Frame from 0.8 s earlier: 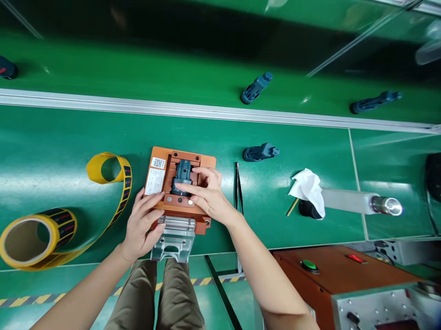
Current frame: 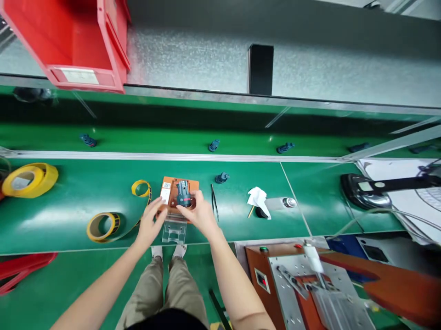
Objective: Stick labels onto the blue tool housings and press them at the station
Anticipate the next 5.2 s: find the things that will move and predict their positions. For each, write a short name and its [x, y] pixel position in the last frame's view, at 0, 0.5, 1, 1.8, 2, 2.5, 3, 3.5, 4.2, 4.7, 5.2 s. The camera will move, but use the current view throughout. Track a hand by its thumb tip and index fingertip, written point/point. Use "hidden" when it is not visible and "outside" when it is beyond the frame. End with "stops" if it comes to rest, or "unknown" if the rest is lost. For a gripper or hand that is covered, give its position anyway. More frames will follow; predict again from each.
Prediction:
blue tool housing: [183, 193] [224, 243] outside outside outside outside [247, 267] [261, 268] outside outside outside
left hand: [166, 210]/[166, 200] [224, 237]/[218, 211] outside/[356, 313] unknown
right hand: [178, 206]/[187, 193] [218, 280]/[231, 234] outside unknown

